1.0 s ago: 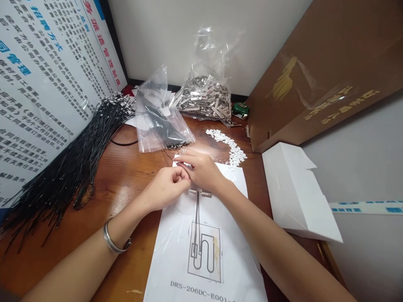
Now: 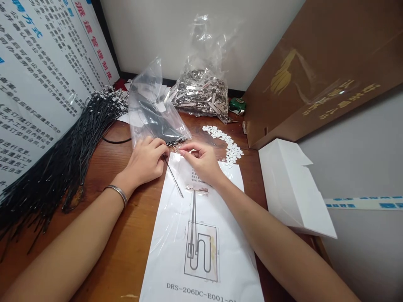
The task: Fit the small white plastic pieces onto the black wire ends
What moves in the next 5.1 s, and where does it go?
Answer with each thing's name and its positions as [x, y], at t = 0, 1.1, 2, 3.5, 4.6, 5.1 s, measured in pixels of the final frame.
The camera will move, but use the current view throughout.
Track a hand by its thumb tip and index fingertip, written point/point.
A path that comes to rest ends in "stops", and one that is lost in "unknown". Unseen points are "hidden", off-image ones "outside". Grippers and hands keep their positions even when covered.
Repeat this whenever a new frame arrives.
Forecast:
thin black wire: [173, 176] [188, 150] [207, 141] [188, 144] [168, 184] [161, 201]
left hand: [158, 158]/[165, 158] [178, 155]/[182, 153] [177, 155]/[178, 154] [180, 160]/[174, 175] [181, 165]/[171, 174] [180, 165]/[172, 174]
right hand: [178, 152]/[178, 152] [180, 153]/[178, 151] [183, 146]/[183, 147] [190, 141]/[190, 142] [182, 153]/[183, 153] [187, 147]/[187, 147]

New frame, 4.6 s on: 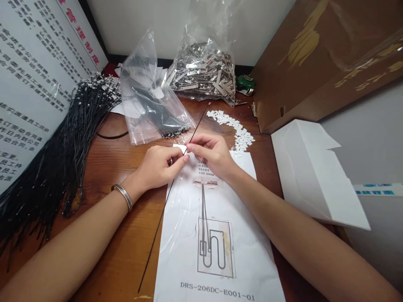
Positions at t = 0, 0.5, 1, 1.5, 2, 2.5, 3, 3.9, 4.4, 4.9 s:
thin black wire: [173, 181] [167, 199] [160, 220] [156, 227] [156, 226] stops
left hand: [187, 159]/[175, 169] [185, 158]/[177, 168] [186, 159]/[178, 168] [185, 153]/[183, 159] [183, 152]/[180, 160] [183, 152]/[181, 160] [182, 153]/[179, 162] [184, 152]/[180, 161] [184, 152]/[176, 167] [186, 153]/[179, 162]
right hand: [187, 145]/[188, 145] [192, 137]/[192, 137] [190, 139]/[189, 138] [184, 147]/[184, 148] [184, 145]/[184, 147] [185, 144]/[183, 146] [186, 143]/[185, 144] [184, 146]/[184, 147] [190, 143]/[187, 143] [186, 143]/[184, 143]

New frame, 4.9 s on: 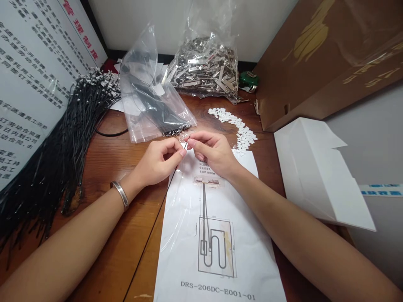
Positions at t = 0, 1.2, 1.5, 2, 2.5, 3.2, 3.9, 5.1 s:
thin black wire: [154, 225] [156, 225] [155, 225] [140, 223] [143, 223] [139, 223] [138, 223] [146, 224]
left hand: [187, 151]/[179, 160] [190, 143]/[185, 156] [189, 146]/[185, 157] [188, 141]/[184, 147] [186, 140]/[183, 144] [189, 139]/[183, 143] [192, 140]/[184, 144] [188, 145]/[186, 146]

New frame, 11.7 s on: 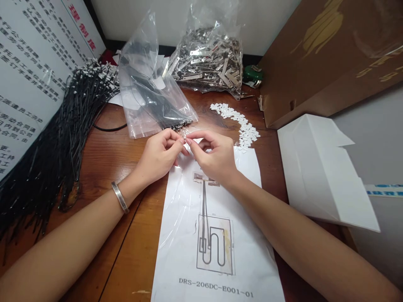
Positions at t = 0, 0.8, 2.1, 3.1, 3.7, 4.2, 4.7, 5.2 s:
small white plastic piece: [185, 138] [184, 139] [185, 138] [186, 142] [188, 143] [188, 146] stops
left hand: [187, 139]/[182, 146] [187, 141]/[181, 147] [186, 139]/[184, 145] [189, 141]/[186, 144] [192, 140]/[185, 144] [194, 144]/[185, 147] [193, 145]/[183, 148] [189, 145]/[184, 149]
right hand: [188, 141]/[185, 142] [190, 141]/[185, 145] [189, 141]/[186, 144] [185, 139]/[188, 142] [188, 140]/[192, 144] [187, 144]/[192, 148] stops

